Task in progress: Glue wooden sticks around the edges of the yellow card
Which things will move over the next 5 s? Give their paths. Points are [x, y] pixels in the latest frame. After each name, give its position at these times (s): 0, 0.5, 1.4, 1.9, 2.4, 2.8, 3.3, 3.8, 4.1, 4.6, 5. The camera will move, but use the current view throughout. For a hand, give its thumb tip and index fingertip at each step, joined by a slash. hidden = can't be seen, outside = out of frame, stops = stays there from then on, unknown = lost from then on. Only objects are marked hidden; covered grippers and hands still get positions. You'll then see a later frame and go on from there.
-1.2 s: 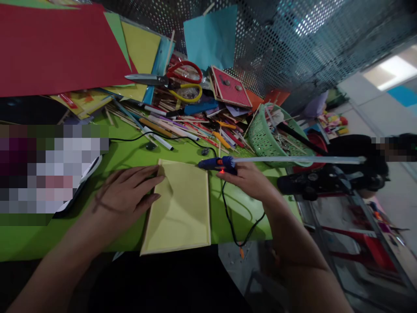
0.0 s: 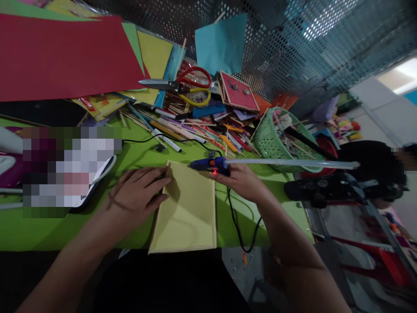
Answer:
blue hot glue gun: [213, 164] [245, 160] [262, 179] stops
right hand: [209, 174]/[207, 173] [238, 168]/[236, 173] [274, 189]/[276, 199] [220, 144]/[214, 143] [206, 135]/[204, 137] [203, 163]/[200, 167] [201, 166]/[197, 170] [201, 166]/[197, 169] [201, 166]/[196, 169] [204, 164]/[199, 167] [223, 162]/[216, 164]

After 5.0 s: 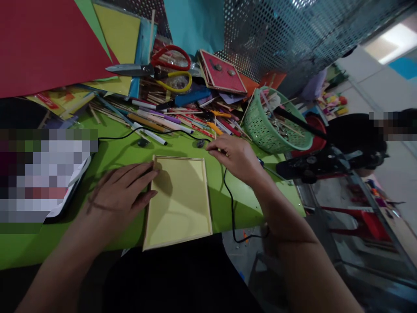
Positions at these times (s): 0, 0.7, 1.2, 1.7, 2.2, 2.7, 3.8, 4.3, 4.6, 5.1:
left hand: [151, 189]/[157, 173] [167, 173]/[168, 160] [166, 175]/[168, 160] [165, 174]/[167, 160] [166, 175]/[166, 160] [155, 169]/[162, 152] [157, 169]/[161, 160] [154, 169]/[159, 159] [154, 169]/[158, 158] [152, 167]/[153, 155]
right hand: [211, 151]/[205, 153] [205, 166]/[196, 163] [204, 167]/[194, 162] [203, 167]/[195, 163] [204, 167]/[195, 163] [205, 166]/[196, 160] [191, 173]/[184, 163] [191, 172]/[185, 161] [194, 170]/[187, 157] [221, 177]/[216, 169]

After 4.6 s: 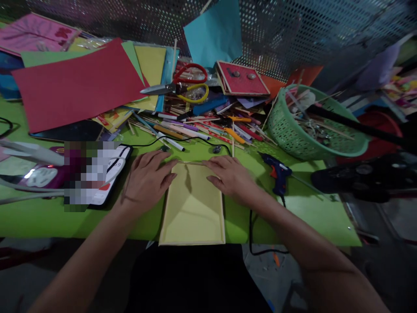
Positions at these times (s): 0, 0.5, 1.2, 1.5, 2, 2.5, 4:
left hand: [173, 171]/[177, 162] [171, 170]/[173, 159] [174, 170]/[173, 160] [173, 168]/[171, 164] [180, 176]/[180, 173] [179, 176]/[179, 174] [191, 159]/[189, 164]
right hand: [209, 174]/[203, 161] [236, 183]/[230, 174] [231, 211]/[223, 202] [233, 192]/[225, 181] [232, 196]/[225, 184] [234, 190]/[225, 183] [224, 257]/[224, 257]

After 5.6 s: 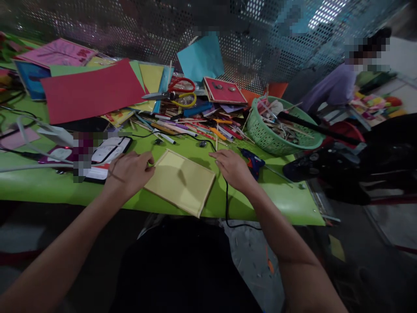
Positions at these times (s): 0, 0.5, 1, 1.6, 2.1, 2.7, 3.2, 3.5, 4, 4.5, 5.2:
left hand: [150, 167]/[150, 165] [148, 164]/[154, 159] [144, 172]/[150, 163] [162, 192]/[169, 183] [163, 193]/[167, 187] [164, 195]/[167, 188] [167, 193]/[170, 187] [169, 192]/[172, 188] stops
right hand: [217, 161]/[208, 157] [210, 157]/[202, 151] [210, 159]/[204, 153] [211, 157]/[204, 154] [207, 150]/[205, 150] [206, 150]/[204, 150] [213, 145]/[213, 145] [207, 151]/[205, 152] [214, 144]/[212, 145] [211, 146]/[209, 148] [206, 144]/[204, 145]

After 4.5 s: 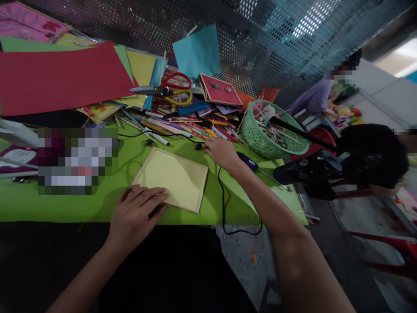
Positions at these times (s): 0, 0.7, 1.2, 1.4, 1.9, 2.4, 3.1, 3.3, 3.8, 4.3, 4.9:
yellow card with stick border: [171, 179] [171, 179] [170, 179] [169, 179] [165, 178] [172, 176] [179, 173] stops
blue hot glue gun: [248, 163] [248, 163] [248, 163] [248, 163] [248, 163] [248, 163] [253, 159] stops
left hand: [163, 201]/[168, 196] [162, 201]/[168, 196] [163, 201]/[167, 197] [163, 200]/[167, 196] [162, 201]/[167, 195] [166, 198]/[171, 193] [178, 198]/[182, 193] [183, 196]/[188, 193] [175, 178]/[179, 175] [163, 153]/[164, 152] [151, 159]/[156, 153]
right hand: [207, 149]/[204, 150] [201, 146]/[200, 147] [182, 137]/[181, 139] [183, 136]/[181, 137] [236, 157]/[238, 156] [308, 216]/[313, 205] [249, 172]/[247, 164] [252, 170]/[252, 162] [229, 201]/[224, 185] [255, 176]/[251, 167] [216, 172]/[208, 161]

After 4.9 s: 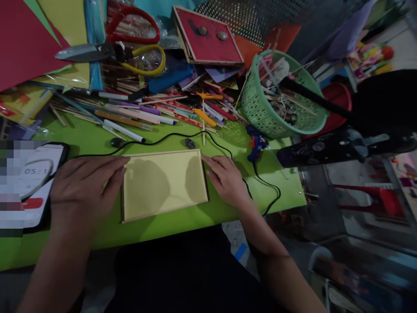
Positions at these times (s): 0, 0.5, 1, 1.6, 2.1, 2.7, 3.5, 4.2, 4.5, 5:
left hand: [119, 171]/[126, 160] [119, 186]/[125, 171] [122, 185]/[127, 170] [134, 192]/[141, 178] [136, 192]/[140, 184] [136, 192]/[141, 183] [136, 193]/[142, 182] [135, 193]/[141, 184] [135, 193]/[139, 190] [136, 193]/[138, 191]
right hand: [208, 170]/[198, 156] [206, 175]/[197, 158] [204, 175]/[197, 159] [183, 177]/[172, 163] [154, 178]/[143, 164] [158, 180]/[146, 167] [158, 180]/[145, 164] [161, 178]/[150, 166] [152, 164]/[153, 164] [144, 161]/[150, 166]

